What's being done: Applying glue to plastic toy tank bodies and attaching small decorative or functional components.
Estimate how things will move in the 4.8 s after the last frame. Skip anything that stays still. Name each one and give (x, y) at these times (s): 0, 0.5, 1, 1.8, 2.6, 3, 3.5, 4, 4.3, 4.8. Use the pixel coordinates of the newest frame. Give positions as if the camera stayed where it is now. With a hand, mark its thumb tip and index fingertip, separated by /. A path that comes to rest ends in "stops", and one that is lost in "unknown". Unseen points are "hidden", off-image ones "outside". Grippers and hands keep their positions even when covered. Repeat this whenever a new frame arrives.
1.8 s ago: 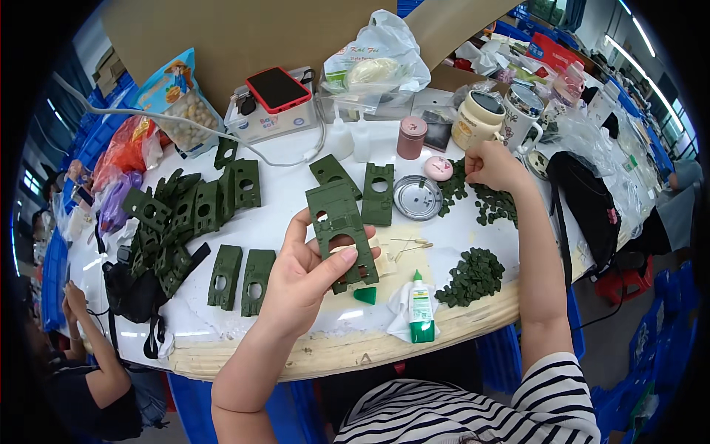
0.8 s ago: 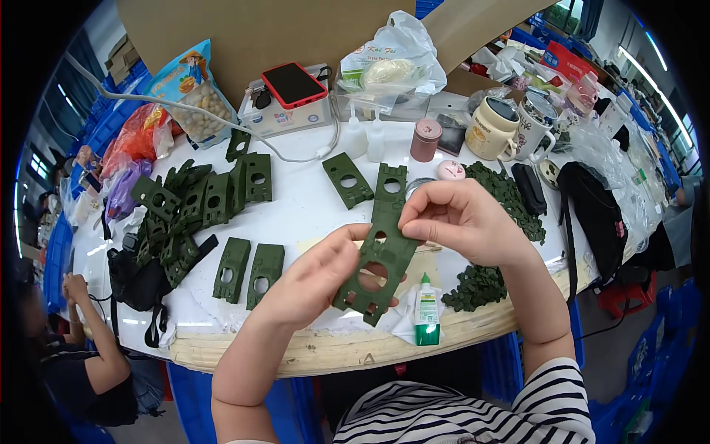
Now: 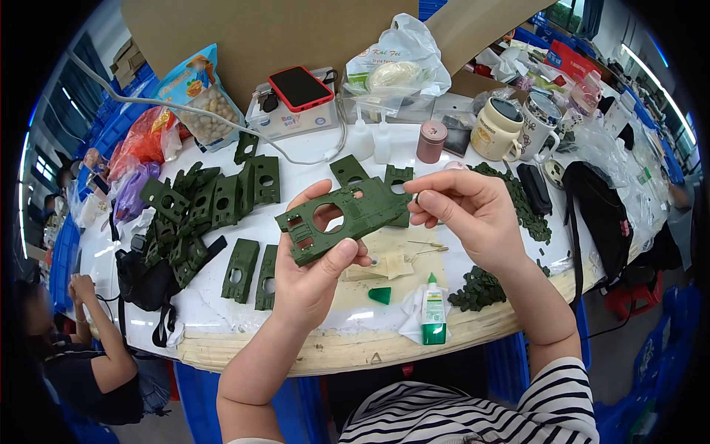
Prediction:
green plastic toy tank hull: (342, 216) (347, 223) (348, 222) (370, 241) (372, 247) (371, 248) (371, 248) (373, 242) (361, 235) (341, 225)
small round green hatch piece: (413, 196) (407, 209) (405, 211) (411, 213) (401, 221) (400, 221) (399, 222) hidden hidden hidden
left hand: (349, 243)/(325, 183) (362, 248)/(336, 187) (363, 248)/(337, 188) (389, 274)/(367, 210) unknown
right hand: (425, 200)/(412, 190) (416, 208)/(403, 199) (417, 210)/(402, 196) (424, 212)/(415, 202) (414, 228)/(414, 221) (413, 228)/(411, 221) (412, 227)/(416, 223) (420, 218)/(437, 211) (464, 290)/(466, 278) (461, 271)/(463, 263)

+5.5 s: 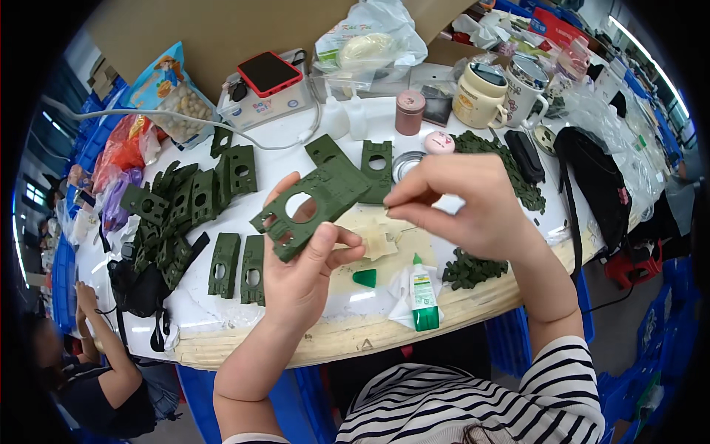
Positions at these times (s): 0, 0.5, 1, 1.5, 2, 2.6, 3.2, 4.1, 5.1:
green plastic toy tank hull: (311, 204) (319, 210) (311, 206) (325, 214) (381, 251) (401, 264) (390, 260) (395, 277) (383, 310)
small green grille piece: (387, 206) (358, 239) (354, 234) (367, 243) (413, 228) hidden hidden hidden (375, 273)
left hand: (328, 226)/(295, 177) (349, 237)/(309, 177) (345, 228)/(305, 174) (358, 238)/(316, 181) (389, 281)/(389, 218) (410, 296)/(406, 236) (403, 290)/(402, 246) (409, 303)/(411, 246) (365, 297)/(407, 292)
right hand: (402, 214)/(403, 200) (383, 255)/(378, 248) (392, 233)/(399, 228) (377, 241)/(390, 234) (419, 233)/(420, 219) (395, 282)/(396, 271) (383, 276)/(394, 265) (384, 273)/(392, 255) (404, 278)/(388, 257)

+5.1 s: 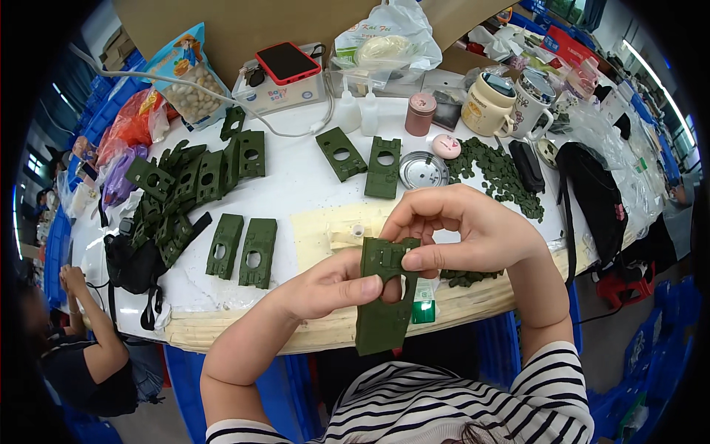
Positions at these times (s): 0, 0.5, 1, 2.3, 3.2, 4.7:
green plastic toy tank hull: (386, 294) (375, 223) (353, 217) (358, 223) (368, 229) (368, 237)
small green grille piece: (380, 258) (397, 169) (392, 187) (401, 211) (409, 216) (416, 225)
small green grille piece: hidden hidden hidden (474, 231) (412, 235) (414, 243)
left hand: (371, 278)/(408, 281) (403, 268)/(357, 178) (377, 247)/(344, 171) (385, 248)/(370, 182) (392, 257)/(382, 191) (387, 272)/(384, 197)
right hand: (409, 263)/(393, 243) (420, 190)/(403, 180) (462, 140)/(431, 158) (485, 234)/(479, 224) (428, 240)/(435, 230) (433, 271)/(424, 253)

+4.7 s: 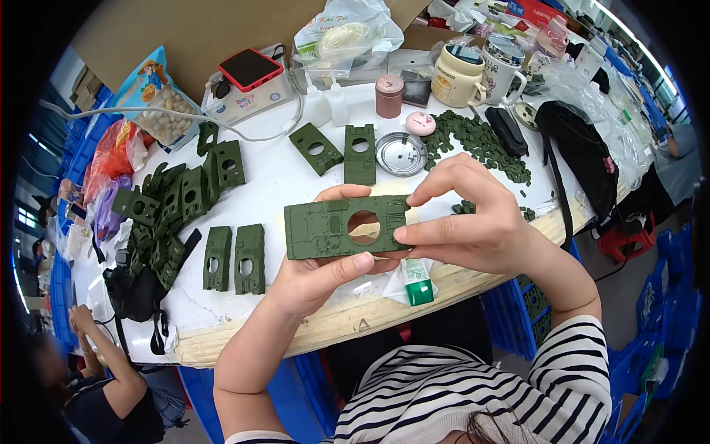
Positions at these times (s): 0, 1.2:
small green grille piece: (395, 206) (400, 221)
left hand: (372, 259)/(360, 184) (365, 272)/(365, 194)
right hand: (420, 251)/(406, 234) (417, 267)/(409, 249)

